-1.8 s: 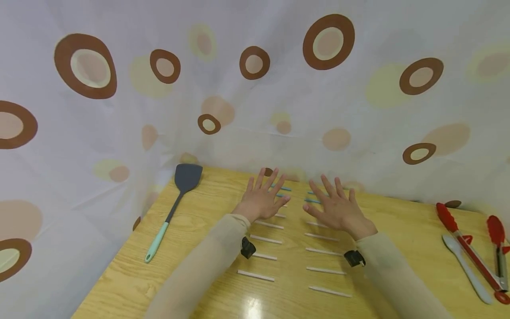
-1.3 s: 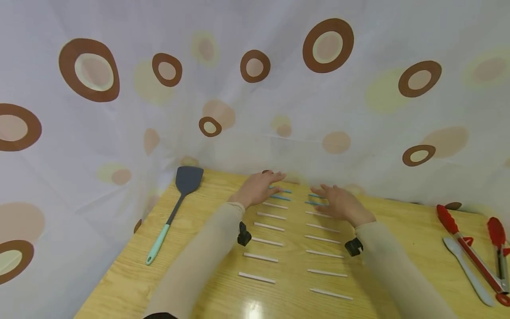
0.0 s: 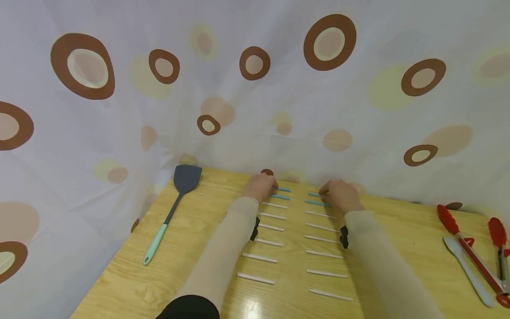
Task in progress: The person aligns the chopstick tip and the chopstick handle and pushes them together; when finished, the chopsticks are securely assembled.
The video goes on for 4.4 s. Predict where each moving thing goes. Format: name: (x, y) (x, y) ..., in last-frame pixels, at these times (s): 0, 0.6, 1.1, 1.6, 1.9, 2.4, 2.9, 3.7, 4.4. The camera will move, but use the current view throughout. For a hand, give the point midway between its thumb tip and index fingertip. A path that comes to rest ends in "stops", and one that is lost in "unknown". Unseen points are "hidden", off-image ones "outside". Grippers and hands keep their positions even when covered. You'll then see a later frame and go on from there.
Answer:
blue chopstick handle: (280, 189) (278, 187) (287, 177) (290, 193) (294, 194) (296, 197) (296, 199) (295, 203) (294, 206)
blue chopstick tip: (318, 195) (320, 190) (323, 186) (328, 200) (323, 202) (321, 202) (319, 204) (317, 208) (316, 210)
left hand: (283, 189) (280, 185) (287, 179) (293, 192) (297, 195) (300, 197) (299, 200) (300, 203) (298, 206)
right hand: (324, 194) (329, 191) (329, 188) (334, 200) (330, 204) (329, 205) (329, 207) (327, 212) (324, 213)

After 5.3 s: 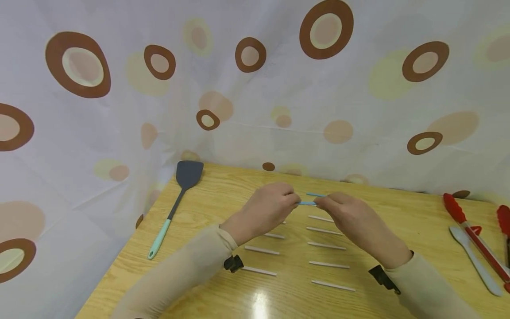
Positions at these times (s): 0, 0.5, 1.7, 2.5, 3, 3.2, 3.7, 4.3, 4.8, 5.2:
blue chopstick handle: (297, 203) (290, 201) (207, 229) (201, 226) (199, 225) (200, 219) stops
blue chopstick tip: (314, 204) (306, 193) (220, 198) (213, 198) stops
blue chopstick tip: (318, 195) (318, 195) (318, 195) (318, 195) (321, 193) (320, 188) (313, 189) (306, 190) (311, 186) (317, 192)
left hand: (301, 203) (289, 200) (221, 204) (214, 202) (218, 203) (230, 199) (274, 185) (281, 189) (278, 182) (281, 185)
right hand: (321, 205) (314, 195) (326, 196) (327, 197) (329, 193) (328, 190) (322, 189) (316, 190) (321, 190) (325, 195)

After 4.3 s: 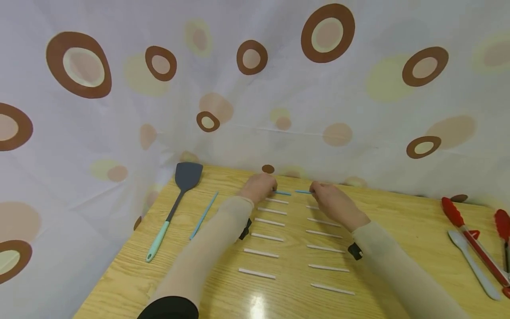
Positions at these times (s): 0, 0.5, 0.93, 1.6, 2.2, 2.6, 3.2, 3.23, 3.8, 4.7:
blue chopstick handle: (280, 192) (281, 183) (279, 187) (287, 191) (289, 194) (293, 199) stops
blue chopstick tip: (307, 192) (312, 189) (319, 195) (313, 196) (311, 200) (312, 202) (312, 204) stops
left hand: (280, 191) (278, 184) (281, 187) (288, 192) (289, 195) (289, 198) (289, 199) (289, 199) (289, 200) (288, 203)
right hand: (316, 193) (320, 192) (325, 198) (320, 199) (321, 201) (323, 203) (323, 206) (322, 206) (319, 206) (319, 209)

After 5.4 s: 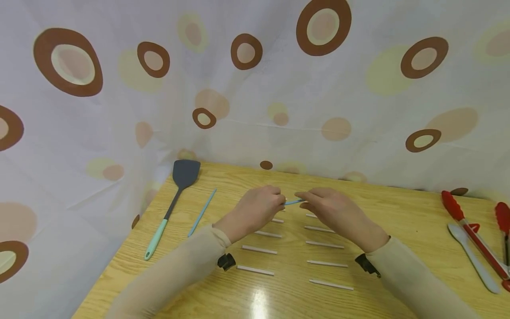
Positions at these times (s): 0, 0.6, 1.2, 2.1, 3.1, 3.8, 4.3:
blue chopstick handle: (284, 205) (245, 201) (214, 232) (207, 228) (206, 228) (207, 222) (208, 218)
blue chopstick tip: (300, 201) (258, 187) (225, 202) (219, 202) stops
white chopstick tip: (314, 204) (314, 204) (314, 204) (314, 204) (320, 201) (306, 197) (299, 201)
left hand: (287, 205) (252, 207) (228, 214) (222, 214) (220, 215) (250, 198) (281, 189)
right hand: (306, 200) (315, 192) (318, 200) (319, 203) (324, 202) (309, 196) (303, 201)

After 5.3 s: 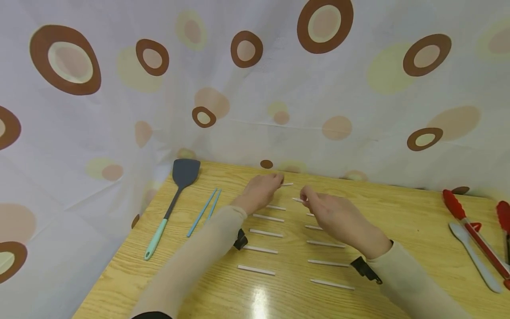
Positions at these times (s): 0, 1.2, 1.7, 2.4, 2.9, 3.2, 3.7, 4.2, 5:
white chopstick handle: (283, 184) (287, 192) (288, 195) (289, 198) (291, 199) (289, 196) (286, 195) (289, 201) (228, 221)
white chopstick tip: (304, 201) (305, 195) (306, 197) (306, 200) (306, 200) (304, 199) (300, 198) (295, 201) (245, 185)
left hand: (284, 185) (288, 192) (288, 193) (286, 195) (286, 195) (284, 194) (284, 196) (293, 202) (246, 201)

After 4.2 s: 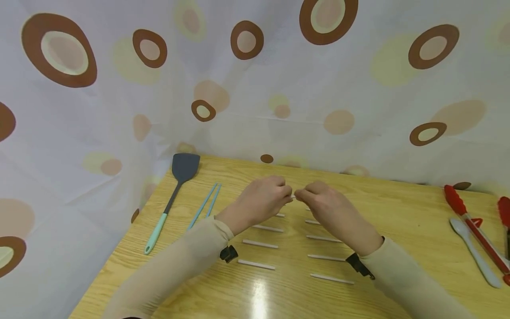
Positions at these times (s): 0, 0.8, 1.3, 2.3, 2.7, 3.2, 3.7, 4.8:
white chopstick handle: (290, 197) (230, 218) (225, 223) (215, 226) (214, 224) (215, 216) stops
white chopstick tip: (296, 197) (246, 180) (236, 193) (225, 196) stops
white chopstick tip: (317, 211) (317, 211) (317, 211) (317, 211) (317, 209) (318, 204) (315, 205) (307, 208)
left hand: (293, 197) (247, 197) (240, 203) (231, 205) (231, 205) (232, 201) (253, 200) (281, 201)
right hand: (306, 199) (317, 195) (325, 200) (324, 208) (323, 209) (328, 204) (322, 205) (316, 210)

